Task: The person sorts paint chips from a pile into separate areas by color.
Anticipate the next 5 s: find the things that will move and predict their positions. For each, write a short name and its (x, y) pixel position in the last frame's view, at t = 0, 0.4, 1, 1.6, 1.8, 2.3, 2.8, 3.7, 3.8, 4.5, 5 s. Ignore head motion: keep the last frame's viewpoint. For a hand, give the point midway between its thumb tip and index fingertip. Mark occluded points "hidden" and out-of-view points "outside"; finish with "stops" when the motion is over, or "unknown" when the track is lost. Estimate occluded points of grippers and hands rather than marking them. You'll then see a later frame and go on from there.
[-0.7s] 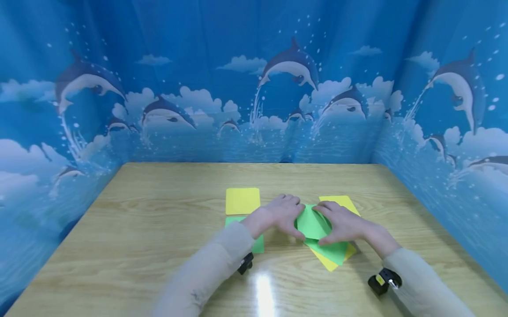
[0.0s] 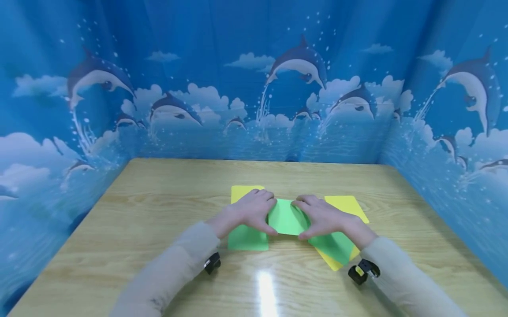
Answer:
green paint chip: (287, 217) (271, 221) (256, 227) (250, 232) (250, 233) (252, 233) stops
left hand: (276, 218) (260, 221) (243, 227) (237, 233) (237, 234) (238, 235) (244, 228) (282, 224) (287, 224) (312, 230) (326, 237)
right hand: (295, 220) (282, 223) (267, 229) (261, 234) (260, 235) (259, 235) (273, 220) (317, 222) (321, 223) (333, 237) (334, 242)

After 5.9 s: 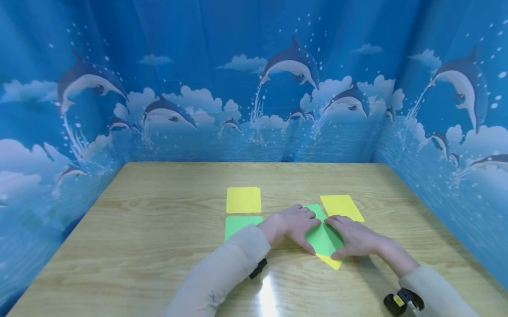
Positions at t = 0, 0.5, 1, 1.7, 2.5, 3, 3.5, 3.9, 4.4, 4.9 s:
green paint chip: (326, 240) (326, 237) (324, 233) (299, 221) (264, 220) (248, 231) (244, 234) stops
left hand: (319, 239) (317, 238) (316, 233) (290, 225) (255, 225) (241, 235) (238, 238) stops
right hand: (327, 238) (328, 237) (327, 234) (304, 223) (271, 223) (256, 233) (252, 236) stops

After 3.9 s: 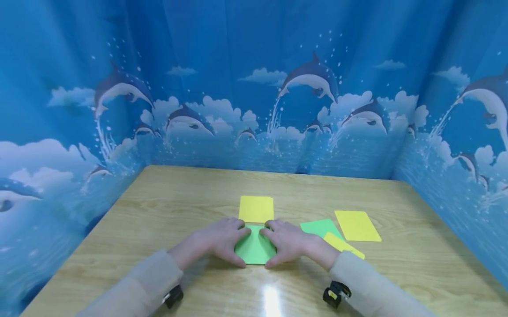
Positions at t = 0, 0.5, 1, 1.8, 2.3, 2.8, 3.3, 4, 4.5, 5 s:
left hand: (248, 249) (247, 249) (248, 247) (264, 237) (294, 236) (315, 247) (330, 258) stops
right hand: (261, 248) (261, 249) (261, 248) (295, 232) (325, 241) (340, 257) stops

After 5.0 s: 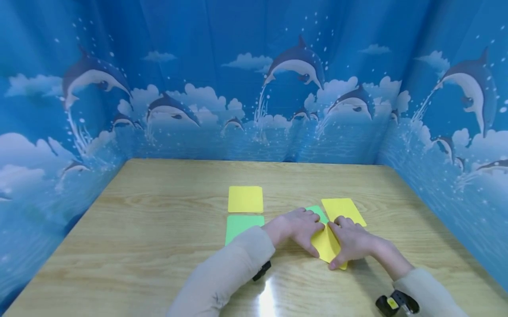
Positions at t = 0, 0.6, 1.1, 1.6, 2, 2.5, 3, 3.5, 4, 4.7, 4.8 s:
yellow paint chip: (328, 243) (325, 237) (302, 217) (272, 209) (256, 200) (249, 199) stops
green paint chip: (317, 214) (317, 214) (317, 214) (317, 214) (317, 214) (317, 214) (317, 214) (317, 214) (317, 214) (313, 225) (313, 225)
left hand: (321, 243) (319, 238) (292, 220) (261, 211) (246, 201) (240, 200) (239, 202) (251, 197) (277, 207) (304, 227) (304, 228)
right hand: (328, 244) (325, 238) (305, 219) (281, 209) (263, 199) (255, 200) (253, 201) (284, 198) (312, 212) (315, 224) (314, 224)

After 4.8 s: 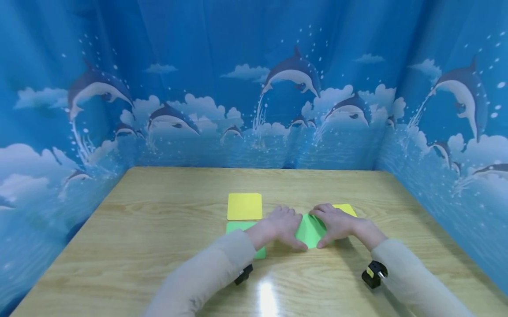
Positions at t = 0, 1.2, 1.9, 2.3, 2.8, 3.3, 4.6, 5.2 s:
green paint chip: (312, 231) (313, 228) (313, 228) (305, 221) (283, 225) (259, 234) (246, 240) (246, 239)
left hand: (303, 233) (306, 235) (305, 232) (296, 226) (273, 230) (248, 240) (236, 243) (250, 231)
right hand: (313, 229) (315, 230) (315, 228) (308, 223) (286, 226) (267, 235) (252, 242) (293, 220)

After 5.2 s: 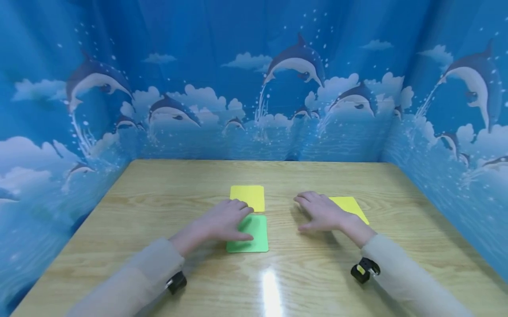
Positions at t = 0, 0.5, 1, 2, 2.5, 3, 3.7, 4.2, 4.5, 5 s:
yellow paint chip: (348, 210) (344, 212) (345, 211) (341, 220) (336, 223) (336, 222) (334, 222) (334, 223) (334, 222) (320, 215)
left hand: (253, 225) (279, 213) (307, 213) (327, 224) stops
right hand: (295, 213) (335, 212) (348, 212) (339, 220) (333, 222) (337, 222) (338, 223) (334, 224) (335, 223) (324, 216)

